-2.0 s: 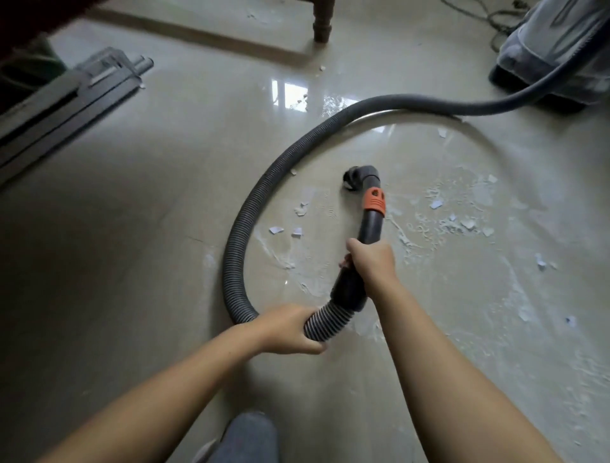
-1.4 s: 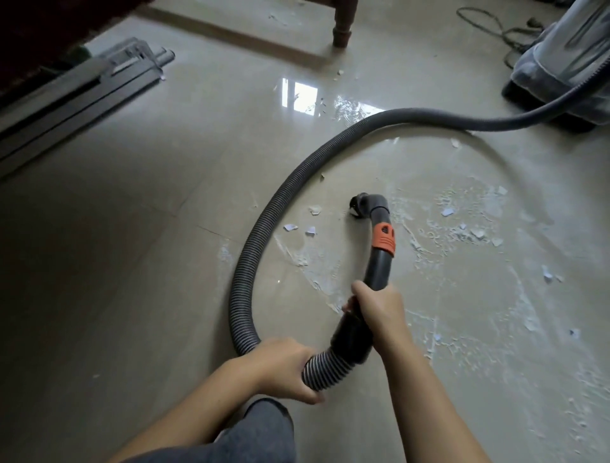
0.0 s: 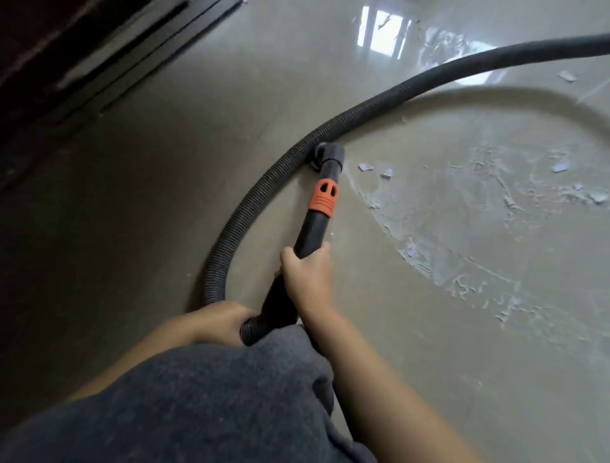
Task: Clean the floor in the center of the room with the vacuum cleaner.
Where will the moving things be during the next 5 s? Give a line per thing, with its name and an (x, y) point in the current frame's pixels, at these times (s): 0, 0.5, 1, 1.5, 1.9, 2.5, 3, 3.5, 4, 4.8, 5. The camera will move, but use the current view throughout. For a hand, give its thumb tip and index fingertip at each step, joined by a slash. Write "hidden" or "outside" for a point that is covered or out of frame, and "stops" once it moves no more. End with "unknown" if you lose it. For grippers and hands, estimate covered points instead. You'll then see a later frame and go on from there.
vacuum hose with black and orange nozzle handle: (313, 231) (357, 253) (345, 294) (366, 302) (438, 386) (490, 399) outside outside outside outside outside
left hand: (252, 343)/(255, 325) (289, 379)/(289, 348) (250, 410)/(252, 381) (338, 458)/(322, 425) outside outside outside outside outside outside outside
right hand: (284, 250)/(299, 248) (323, 273)/(337, 270) (307, 304)/(327, 304) (341, 327)/(356, 321) (400, 402)/(420, 402) (446, 408)/(463, 410) outside outside outside outside outside

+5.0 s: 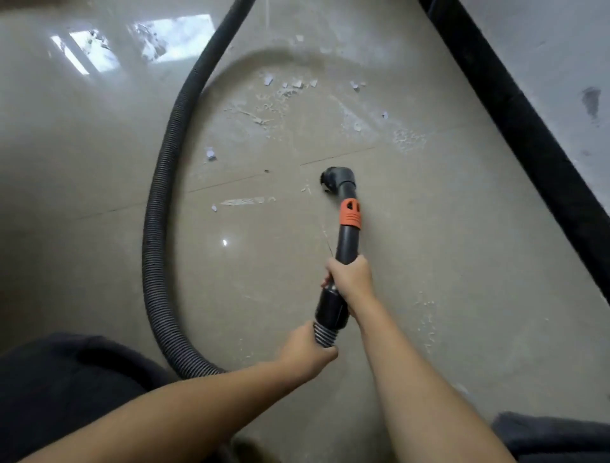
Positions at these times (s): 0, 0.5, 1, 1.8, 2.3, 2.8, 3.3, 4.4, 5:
vacuum hose with black and orange nozzle handle: (348, 243) (345, 265) (345, 250) (238, 205) (226, 216) (218, 171) (251, 115) (313, 109) (328, 134)
left hand: (331, 348)/(327, 340) (323, 371)/(319, 365) (320, 355)/(311, 350) (277, 297)/(269, 299) (293, 295)/(282, 298) (281, 249)/(273, 253) (298, 202)/(291, 203) (312, 192)/(309, 190) (313, 217)/(307, 214)
right hand: (329, 266)/(335, 261) (326, 287)/(331, 284) (326, 270)/(329, 269) (236, 231)/(240, 223) (228, 240)/(230, 230) (221, 195)/(226, 189) (249, 140)/(254, 136) (302, 134)/(308, 130) (311, 155)/(315, 150)

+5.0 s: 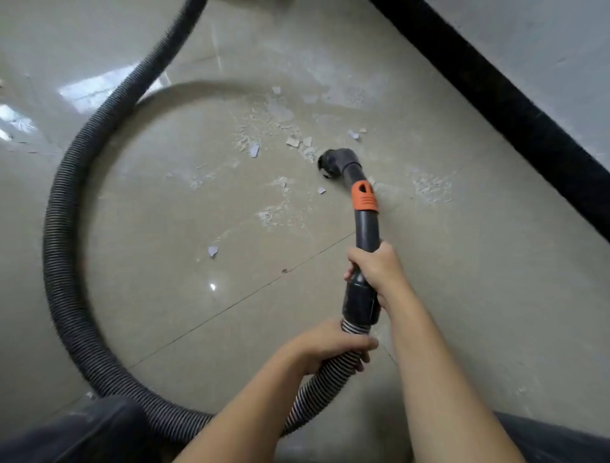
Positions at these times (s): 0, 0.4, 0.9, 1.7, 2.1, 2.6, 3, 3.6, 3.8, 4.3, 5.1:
vacuum hose with black and orange nozzle handle: (367, 230) (471, 258) (428, 233) (388, 257) (354, 282) (323, 286) (325, 235) (335, 205) (338, 209) (329, 180) (308, 177)
left hand: (377, 348)/(368, 344) (407, 340)/(403, 330) (396, 335)/(390, 333) (417, 384)/(413, 386) (441, 393)/(430, 383) (421, 377)/(416, 371) (382, 337)/(382, 338) (351, 308)/(347, 309) (368, 316)/(362, 319) (344, 277)/(338, 279) (319, 276)/(314, 278)
right hand: (350, 258)/(354, 253) (438, 264)/(450, 267) (402, 248)/(412, 248) (374, 289)/(374, 278) (354, 320)/(342, 304) (328, 318)/(314, 305) (323, 268)/(321, 255) (323, 230)/(328, 227) (329, 236)/(332, 229) (316, 204)/(321, 202) (295, 200)/(300, 196)

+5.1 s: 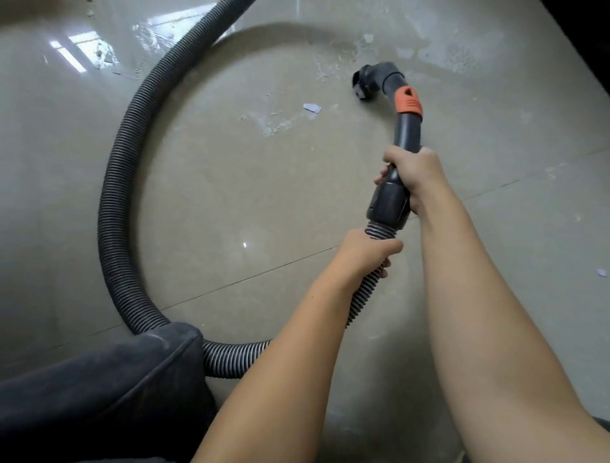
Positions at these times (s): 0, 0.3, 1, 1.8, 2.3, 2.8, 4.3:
vacuum hose with black and orange nozzle handle: (407, 134) (350, 132) (394, 139) (292, 128) (456, 139) (421, 120) (561, 255)
left hand: (395, 248)/(390, 248) (383, 247)/(380, 249) (412, 262)/(405, 264) (345, 234)/(342, 237) (417, 241)/(410, 243) (420, 237)/(415, 238) (441, 313)/(438, 305)
right hand: (381, 160)/(389, 156) (341, 165)/(345, 160) (377, 173)/(383, 167) (289, 161)/(291, 153) (424, 162)/(431, 159) (403, 150)/(409, 145) (511, 252)/(517, 256)

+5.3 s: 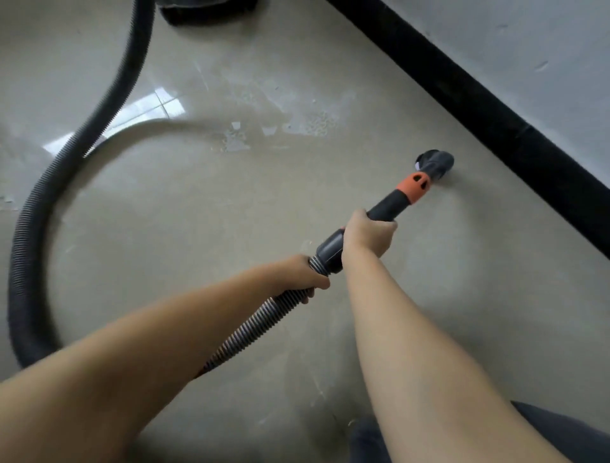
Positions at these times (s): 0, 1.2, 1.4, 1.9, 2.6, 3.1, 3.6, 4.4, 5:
vacuum hose with black and orange nozzle handle: (388, 207) (315, 145) (312, 122) (303, 125) (302, 97) (291, 97) (259, 91) (166, 82) (214, 167)
left hand: (324, 286)/(320, 282) (261, 220)/(257, 220) (264, 201)/(262, 199) (249, 200)/(242, 196) (274, 185)/(268, 181) (258, 178)/(249, 174) (235, 172)/(227, 169) (197, 156)/(187, 157) (178, 255)/(171, 248)
right hand: (362, 214)/(379, 217) (298, 162)/(308, 164) (295, 140)/(302, 141) (285, 142)/(296, 144) (289, 121)/(291, 119) (276, 119)/(284, 119) (246, 113)/(256, 113) (171, 108)/(175, 105) (194, 182)/(213, 181)

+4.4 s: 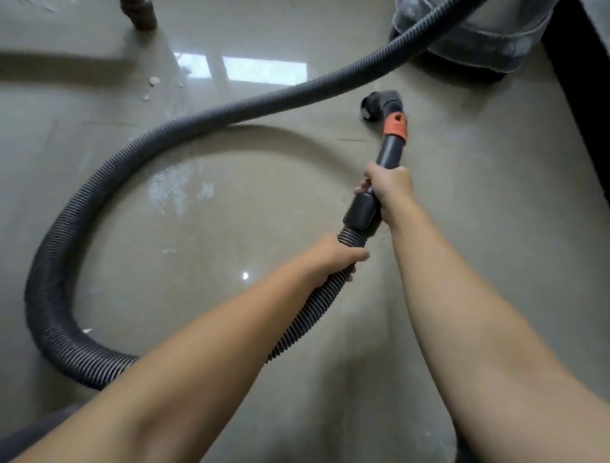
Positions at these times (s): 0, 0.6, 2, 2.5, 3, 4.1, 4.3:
vacuum hose with black and orange nozzle handle: (389, 154) (391, 301) (194, 231) (146, 218) (135, 252) (229, 268) (214, 280)
left hand: (365, 254)/(358, 252) (288, 380)/(285, 364) (173, 370)/(162, 363) (186, 340)/(164, 343) (206, 381)/(189, 390) (242, 439)/(221, 438) (235, 452)/(211, 458)
right hand: (367, 176)/(373, 173) (354, 297)/(371, 301) (169, 261)/(182, 252) (137, 250)/(148, 240) (130, 287)/(141, 273) (211, 303)/(219, 293) (201, 317)/(209, 306)

